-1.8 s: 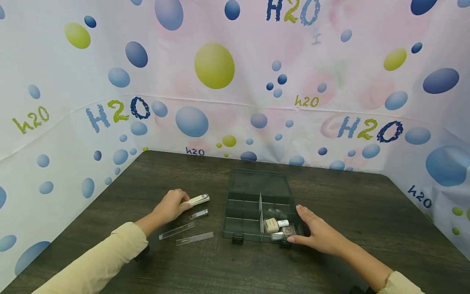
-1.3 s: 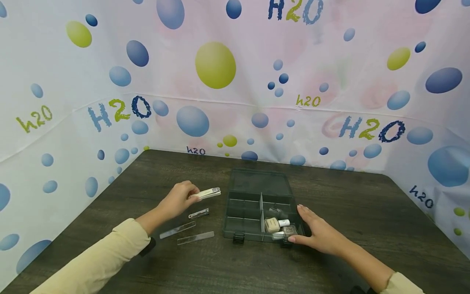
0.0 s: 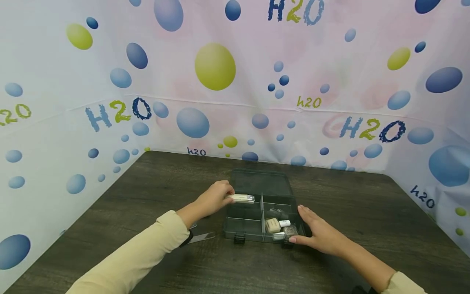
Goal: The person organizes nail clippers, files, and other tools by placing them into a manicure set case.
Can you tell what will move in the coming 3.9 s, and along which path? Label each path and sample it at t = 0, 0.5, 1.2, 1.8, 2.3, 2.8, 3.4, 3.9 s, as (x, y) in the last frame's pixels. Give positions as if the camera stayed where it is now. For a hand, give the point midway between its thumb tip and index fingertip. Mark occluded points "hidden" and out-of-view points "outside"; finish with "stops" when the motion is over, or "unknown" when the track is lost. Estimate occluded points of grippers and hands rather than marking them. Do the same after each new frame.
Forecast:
left hand: (235, 201) (240, 204) (239, 207) (243, 204) (241, 199) (226, 202) (208, 207) (199, 216)

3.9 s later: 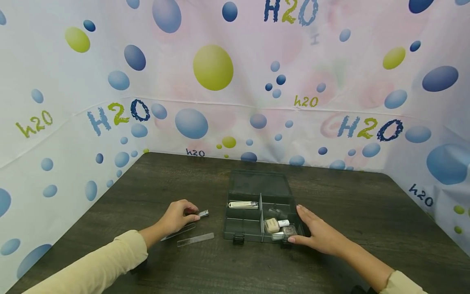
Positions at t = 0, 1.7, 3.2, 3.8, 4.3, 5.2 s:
small silver nail clipper: (201, 214) (199, 215) (238, 196) (250, 204) (249, 206) (249, 208)
left hand: (198, 216) (194, 220) (234, 200) (245, 206) (241, 209) (242, 201)

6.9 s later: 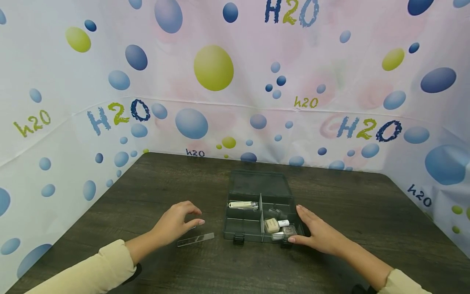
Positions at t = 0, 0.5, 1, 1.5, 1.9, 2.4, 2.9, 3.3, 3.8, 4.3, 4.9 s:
clear glass nail file: (196, 239) (196, 239) (196, 240) (197, 241) (199, 241) (202, 236) (206, 229) (205, 222) (223, 217) (238, 217) (246, 218)
left hand: (202, 220) (196, 237) (188, 246) (184, 248) (187, 245) (190, 239) (193, 232) (192, 225) (209, 221) (224, 220) (235, 219)

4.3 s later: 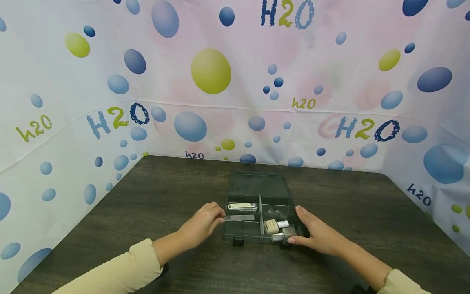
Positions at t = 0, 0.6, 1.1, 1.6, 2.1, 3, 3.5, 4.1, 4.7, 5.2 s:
clear glass nail file: (237, 218) (245, 219) (245, 221) (244, 224) stops
left hand: (223, 222) (234, 220) (234, 221) (231, 228) (232, 223) (217, 217) (206, 217) (195, 221) (181, 232) (174, 241)

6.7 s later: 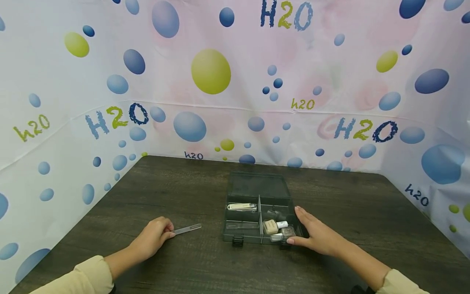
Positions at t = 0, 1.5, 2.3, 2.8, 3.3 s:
clear glass nail file: (184, 229) (208, 211) (239, 216) (244, 222) (244, 226)
left hand: (173, 236) (197, 218) (226, 220) (234, 224) (234, 227)

